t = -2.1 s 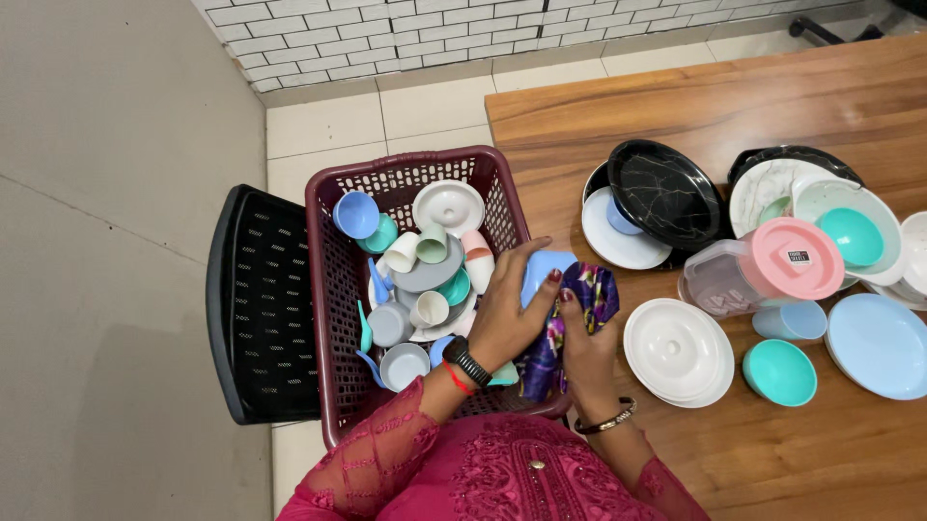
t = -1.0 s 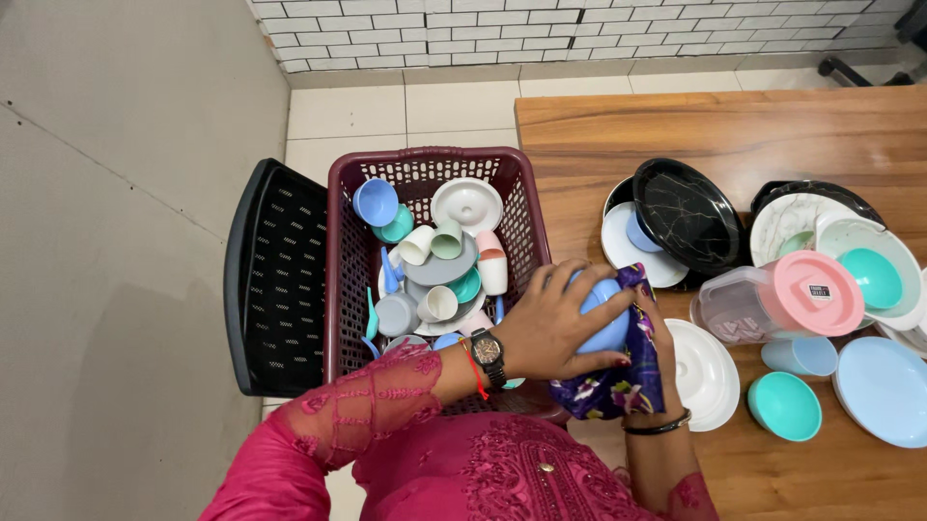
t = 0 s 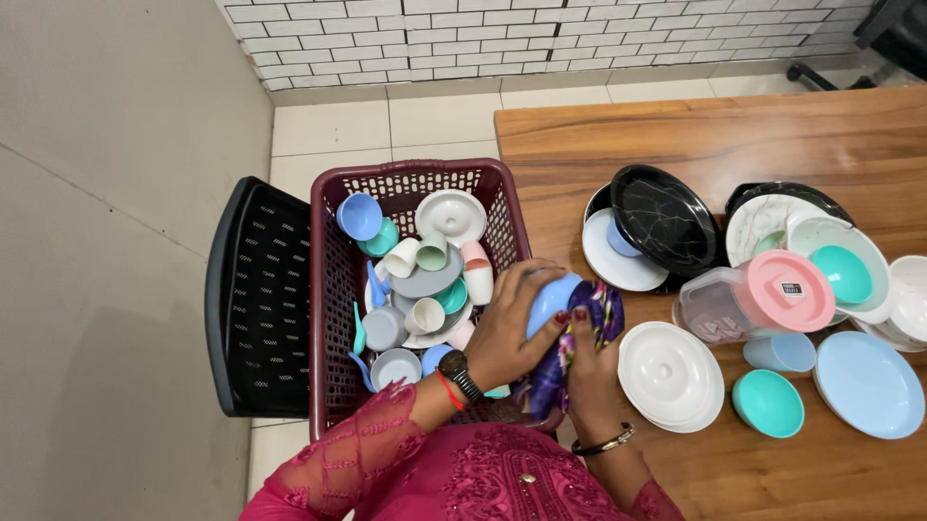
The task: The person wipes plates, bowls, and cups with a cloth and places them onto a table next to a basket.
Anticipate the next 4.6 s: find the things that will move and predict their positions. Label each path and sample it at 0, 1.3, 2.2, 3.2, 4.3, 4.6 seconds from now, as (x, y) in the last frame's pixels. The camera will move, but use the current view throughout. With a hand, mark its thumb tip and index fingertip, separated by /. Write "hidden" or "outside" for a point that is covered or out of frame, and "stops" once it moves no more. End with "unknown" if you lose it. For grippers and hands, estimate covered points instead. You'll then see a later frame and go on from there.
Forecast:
blue plastic bowl: (553, 305) (547, 268) hidden (550, 297) (517, 285) (531, 303)
purple floral cloth: (574, 340) (597, 298) (553, 278) (588, 297) (550, 341) (559, 346)
left hand: (567, 323)/(562, 275) (505, 230)/(530, 245) (529, 257)/(543, 289) (571, 310)/(561, 328) (461, 244)/(491, 261) (545, 339)/(538, 279)
right hand: (582, 313)/(570, 307) (595, 280)/(592, 266) (542, 286)/(560, 257) (586, 285)/(578, 277) (581, 283)/(548, 276) (572, 282)/(550, 284)

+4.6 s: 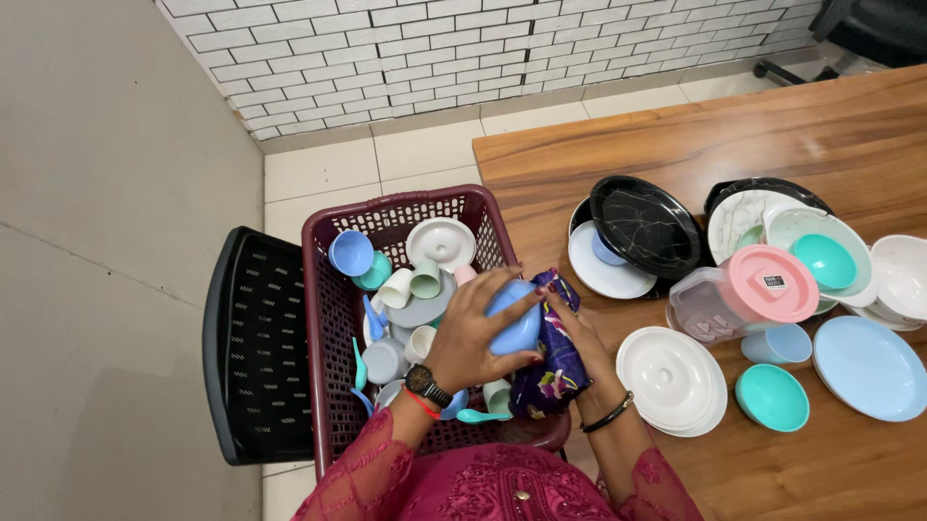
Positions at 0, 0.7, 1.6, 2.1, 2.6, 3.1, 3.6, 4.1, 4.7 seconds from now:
blue plastic bowl: (514, 317) (514, 329) (502, 317) (651, 339) (688, 353) stops
purple floral cloth: (552, 356) (538, 363) (512, 368) (664, 382) (683, 383) (565, 386) (567, 399) (544, 391) (548, 355)
white ribbed cup: (420, 344) (420, 344) (420, 344) (420, 344) (420, 344) (420, 344) (414, 342) (452, 337) (492, 335)
left hand: (531, 351)/(518, 293) (515, 319)/(509, 278) (494, 301)/(503, 288) (485, 335)/(503, 341) (437, 348)/(428, 343) (400, 356)/(396, 352) (430, 366)/(434, 353) (439, 343)/(429, 341) (481, 328)/(480, 328)
right hand: (557, 291)/(537, 295) (551, 308)/(532, 312) (507, 344)/(516, 335) (645, 373)/(665, 360) (688, 370)/(703, 361) (570, 370)/(585, 347) (565, 383)/(570, 363) (540, 375)/(547, 348) (544, 364)/(561, 327)

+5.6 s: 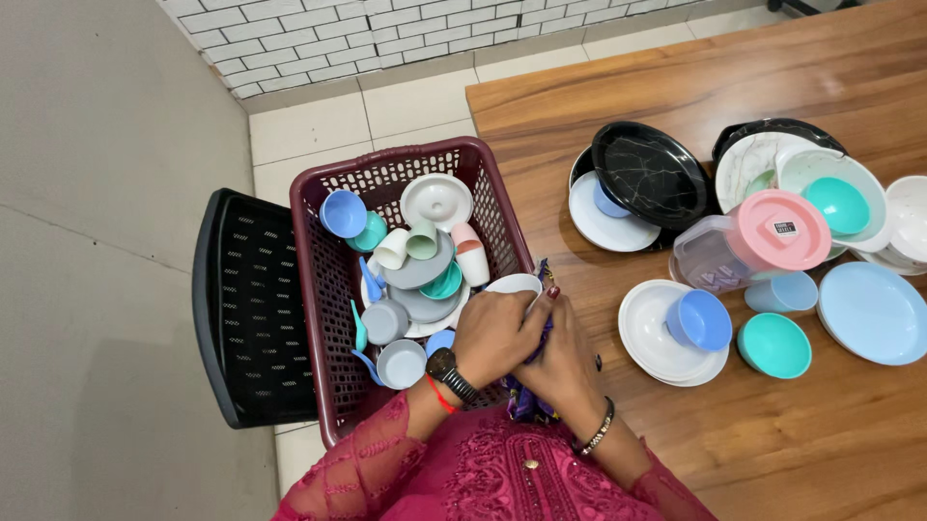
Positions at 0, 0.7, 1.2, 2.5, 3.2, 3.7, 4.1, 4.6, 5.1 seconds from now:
purple floral cloth: (530, 373) (528, 367) (519, 371) (533, 389) (555, 366) (518, 360) (540, 358) stops
white ribbed cup: (513, 292) (510, 288) (518, 294) (516, 317) (505, 321) (498, 304) (513, 301) stops
left hand: (544, 298)/(526, 315) (546, 292)/(522, 311) (521, 279)/(512, 299) (509, 270)/(505, 307) (487, 321)/(501, 261) (474, 269)/(486, 271) (520, 314)/(503, 279) (521, 315)/(499, 261) (513, 320)/(494, 263)
right hand: (502, 349)/(544, 289) (499, 356)/(542, 295) (498, 357)/(512, 313) (532, 370)/(530, 320) (552, 314)/(552, 310) (514, 352)/(528, 321) (553, 317)/(553, 313) (557, 316)/(552, 312) (549, 326)/(548, 319)

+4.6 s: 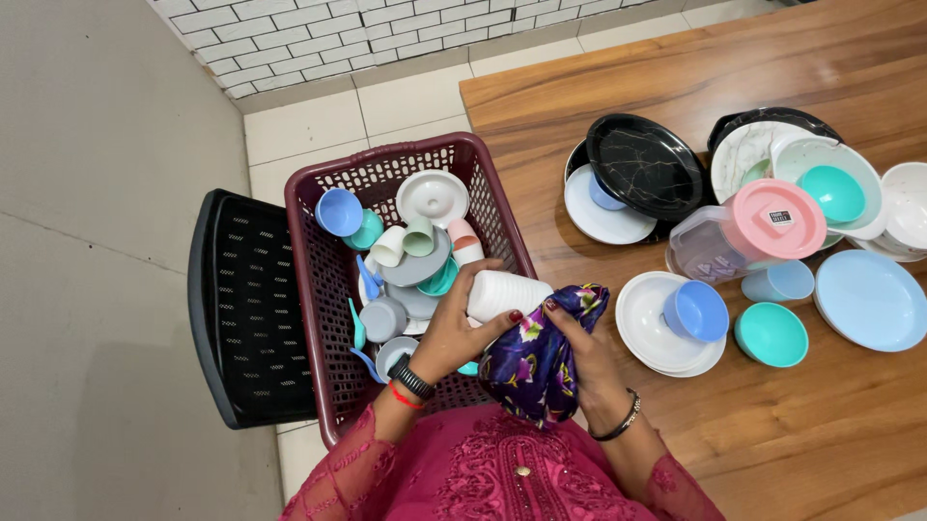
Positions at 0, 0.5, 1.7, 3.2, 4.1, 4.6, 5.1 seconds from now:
purple floral cloth: (539, 359) (537, 363) (522, 363) (558, 366) (699, 376) (684, 363) (590, 306)
white ribbed cup: (508, 298) (510, 303) (500, 301) (568, 299) (704, 329) (718, 338) (718, 338)
grey plastic bowl: (395, 357) (395, 357) (395, 357) (395, 357) (395, 357) (402, 370) (475, 312)
left hand: (516, 315)/(493, 260) (508, 320)/(489, 262) (484, 283)/(479, 276) (555, 301)/(534, 271) (422, 323)/(411, 316) (414, 390)/(416, 388) (463, 305)/(470, 307)
right hand: (553, 314)/(548, 311) (545, 325)/(545, 318) (519, 348)/(524, 337) (573, 330)/(569, 339) (722, 348)/(736, 343) (745, 335)/(715, 317) (620, 284)/(620, 275)

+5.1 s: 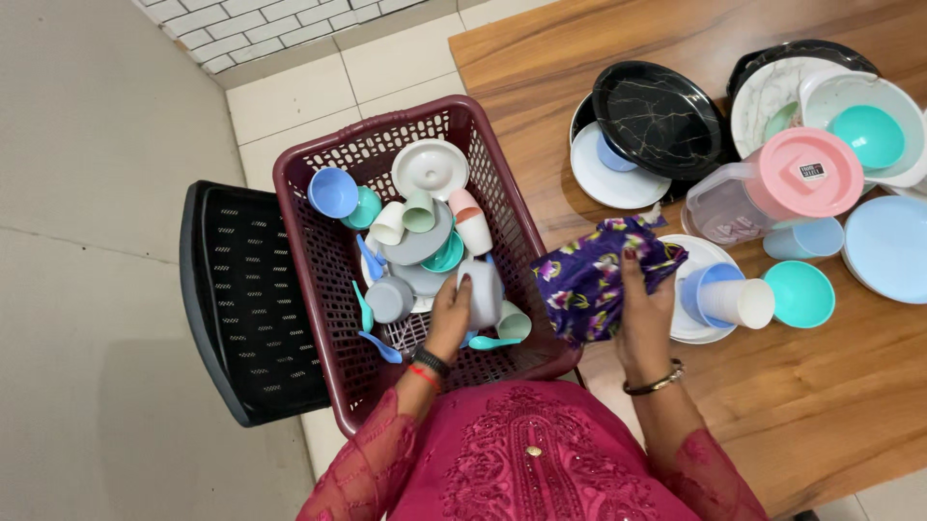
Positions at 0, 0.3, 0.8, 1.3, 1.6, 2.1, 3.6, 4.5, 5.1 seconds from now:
purple floral cloth: (601, 278) (511, 283) (551, 262) (550, 247) (553, 328) (568, 331) (555, 318) (538, 280) (551, 272)
grey plastic bowl: (479, 294) (491, 295) (527, 298) (528, 300) (515, 293) (529, 298) (535, 281) (503, 281) (493, 290)
left hand: (468, 280)/(475, 281) (484, 270)/(515, 296) (543, 312)/(527, 327) (587, 336)/(555, 332) (461, 229)/(483, 267) (555, 321)/(557, 253) (552, 284)/(521, 224) (482, 241)/(491, 218) (485, 248)/(498, 225)
right hand: (632, 255)/(632, 244) (502, 300)/(502, 258) (554, 242)/(529, 234) (569, 235)/(540, 231) (565, 253)/(537, 252) (579, 241)/(549, 244) (577, 245)/(557, 243) (533, 326)/(513, 299) (516, 316)/(492, 296)

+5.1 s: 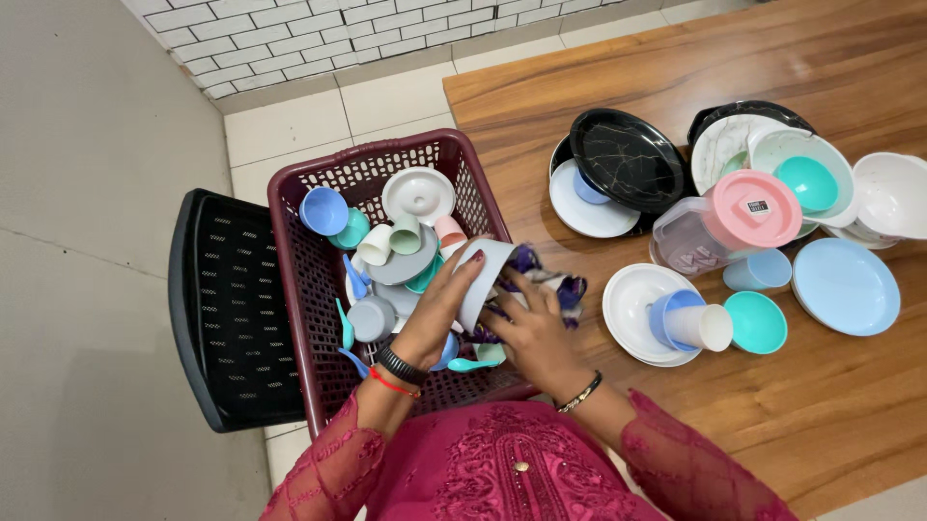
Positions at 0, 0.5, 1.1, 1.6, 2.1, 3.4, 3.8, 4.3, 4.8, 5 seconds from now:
purple floral cloth: (536, 289) (506, 357) (493, 374) (559, 331) (515, 352) (505, 380) (522, 364) (552, 290) (555, 303) (573, 324)
grey plastic bowl: (482, 282) (486, 283) (476, 307) (476, 317) (470, 316) (475, 312) (483, 295) (475, 277) (506, 306) (520, 321)
left hand: (475, 262)/(488, 243) (481, 286)/(476, 246) (458, 277)/(480, 260) (455, 284)/(482, 296) (446, 283)/(487, 287) (461, 283)/(493, 267) (422, 257)/(477, 247) (421, 249)/(461, 239) (552, 331)/(526, 340) (561, 368)/(533, 362)
right hand: (502, 330)/(479, 309) (487, 323)/(488, 302) (504, 383)/(477, 349) (497, 361)/(468, 317) (494, 384)/(451, 352) (494, 358)/(479, 328) (506, 354)/(495, 309) (522, 319)/(552, 255) (543, 252)/(509, 250) (527, 276)/(491, 275)

